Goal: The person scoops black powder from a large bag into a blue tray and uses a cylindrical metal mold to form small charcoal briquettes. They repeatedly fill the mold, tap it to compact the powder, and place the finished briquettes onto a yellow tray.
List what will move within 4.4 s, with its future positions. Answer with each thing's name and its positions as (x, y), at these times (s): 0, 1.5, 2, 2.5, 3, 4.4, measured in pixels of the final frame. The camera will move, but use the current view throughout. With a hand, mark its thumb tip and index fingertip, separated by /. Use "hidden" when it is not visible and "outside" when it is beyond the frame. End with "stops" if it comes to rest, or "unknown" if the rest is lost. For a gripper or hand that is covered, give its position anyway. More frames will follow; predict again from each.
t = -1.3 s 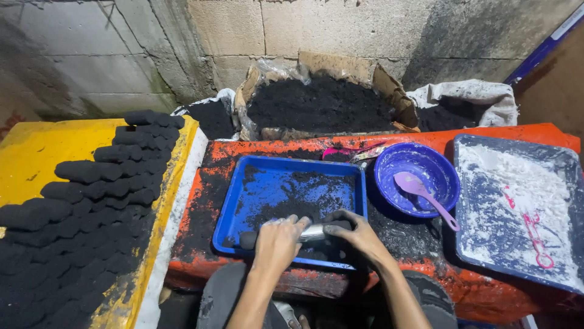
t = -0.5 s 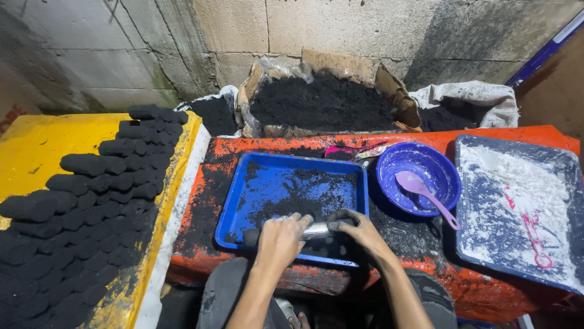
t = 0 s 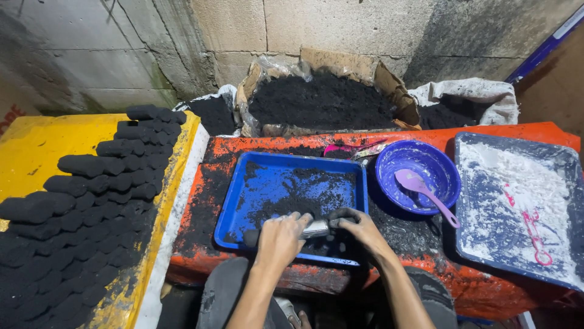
cylindrical metal mold: (312, 229) hidden hidden hidden (297, 229) (297, 229)
black charcoal briquettes: (342, 222) (307, 213) (312, 225) (315, 218) (244, 196) outside
left hand: (302, 243)/(308, 223) (317, 214)/(307, 197) (310, 214)/(312, 210) (317, 231)/(308, 204) (259, 211)/(237, 177) (26, 230)/outside
right hand: (332, 223)/(327, 217) (340, 210)/(340, 206) (311, 243)/(316, 208) (318, 233)/(329, 201) (323, 228)/(327, 201) (321, 233)/(323, 207)

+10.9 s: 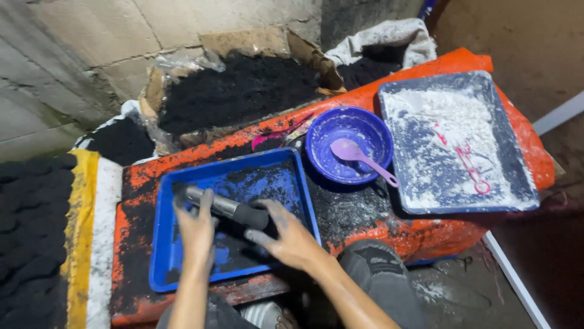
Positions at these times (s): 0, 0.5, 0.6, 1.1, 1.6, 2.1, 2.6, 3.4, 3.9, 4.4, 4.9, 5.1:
cylindrical metal mold: (214, 202) (211, 223) (216, 223) (234, 221) (216, 227) (217, 224) (191, 231) (81, 254) (85, 247) (88, 245) (93, 244) (83, 248)
black plunger rod: (251, 217) (234, 242) (236, 241) (231, 198) (187, 216) (235, 209) (246, 183) (159, 239) stops
left hand: (208, 191)/(188, 186) (200, 212)/(202, 212) (203, 211)/(209, 208) (229, 216)/(223, 211) (238, 225)/(230, 220) (214, 228)/(219, 212) (206, 241)/(204, 214) (98, 227)/(105, 241) (100, 220)/(103, 234) (107, 220)/(106, 231) (113, 217)/(113, 229) (104, 222)/(105, 236)
right hand: (248, 235)/(253, 205) (244, 256)/(247, 238) (253, 252)/(258, 236) (240, 169)/(259, 162) (206, 198)/(207, 168) (262, 171)/(278, 177) (297, 194)/(280, 160) (176, 215)/(169, 204) (180, 200)/(171, 198) (260, 187)/(247, 177) (243, 207)/(234, 193) (267, 186)/(257, 179)

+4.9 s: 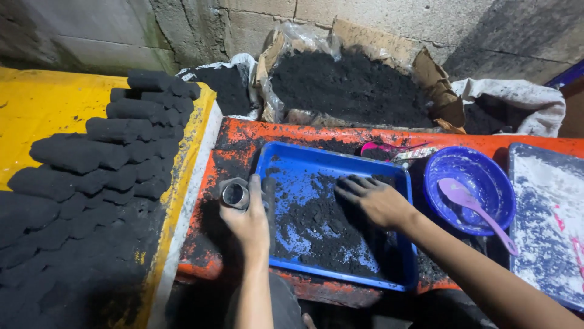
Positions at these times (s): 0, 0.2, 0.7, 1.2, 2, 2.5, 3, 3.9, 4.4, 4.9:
cylindrical metal mold: (235, 195) (228, 195) (233, 197) (248, 196) (253, 190) (265, 189) (268, 189) (270, 192) stops
left hand: (259, 175)/(253, 186) (252, 176)/(248, 191) (256, 178)/(250, 190) (275, 182)/(266, 191) (277, 179)/(270, 191) (288, 180)/(279, 187) (292, 181)/(283, 189) (294, 183)/(286, 192) stops
right hand: (353, 212)/(343, 193) (375, 200)/(363, 188) (392, 246)/(383, 219) (367, 209)/(376, 188) (329, 233)/(321, 227) (342, 256)/(337, 230) (352, 241)/(346, 223) (362, 232)/(358, 222) (362, 220)/(359, 218) (311, 247)/(319, 201)

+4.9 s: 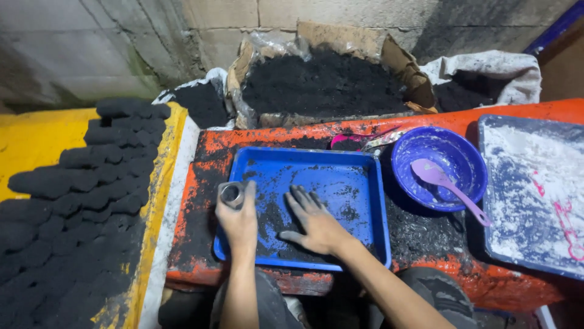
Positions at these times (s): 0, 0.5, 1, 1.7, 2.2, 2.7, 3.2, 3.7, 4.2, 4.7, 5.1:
cylindrical metal mold: (231, 194) (225, 214) (215, 210) (219, 211) (223, 209) (228, 209) (224, 208) (225, 211) (231, 209) (209, 217) (194, 224)
left hand: (255, 182)/(247, 191) (245, 198)/(242, 209) (235, 191)/(228, 196) (237, 188)/(231, 198) (244, 189)/(238, 198) (249, 193)/(244, 202) (244, 190)/(239, 198) (248, 192)/(243, 199) (250, 192)/(247, 200) (234, 196)/(227, 205) (209, 194)/(207, 208)
right hand: (275, 237)/(285, 195) (279, 230)/(278, 232) (263, 201)/(254, 187) (267, 248)/(264, 254) (337, 233)/(335, 236) (310, 230)/(313, 244) (297, 212)/(306, 186) (306, 214)/(299, 216) (304, 223)/(281, 215) (312, 236)/(299, 229) (287, 240)/(261, 229)

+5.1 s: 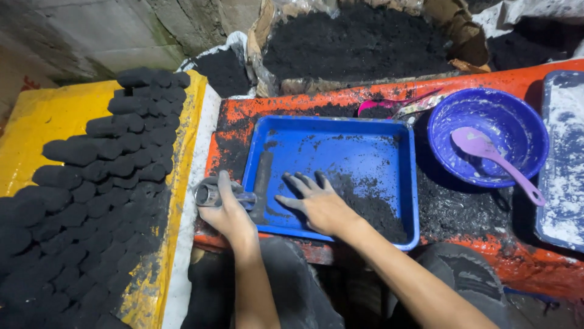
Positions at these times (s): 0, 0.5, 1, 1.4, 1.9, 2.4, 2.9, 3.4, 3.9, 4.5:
cylindrical metal mold: (208, 195) (209, 190) (217, 188) (219, 186) (219, 186) (221, 185) (308, 188) (313, 189) stops
left hand: (220, 165)/(220, 179) (222, 167)/(221, 179) (234, 168)/(232, 178) (233, 165)/(230, 176) (233, 165)/(229, 176) (241, 164)/(234, 174) (326, 188)/(312, 174) (389, 195)/(361, 175) (342, 185)/(354, 190) (344, 179)/(336, 174)
right hand: (304, 214)/(278, 202) (314, 227)/(318, 219) (344, 159)/(350, 178) (342, 172)/(347, 152) (346, 154)/(345, 145) (344, 165)/(339, 164) (404, 144)/(382, 142) (432, 137)/(382, 119) (364, 158)/(333, 140) (406, 146)/(362, 127)

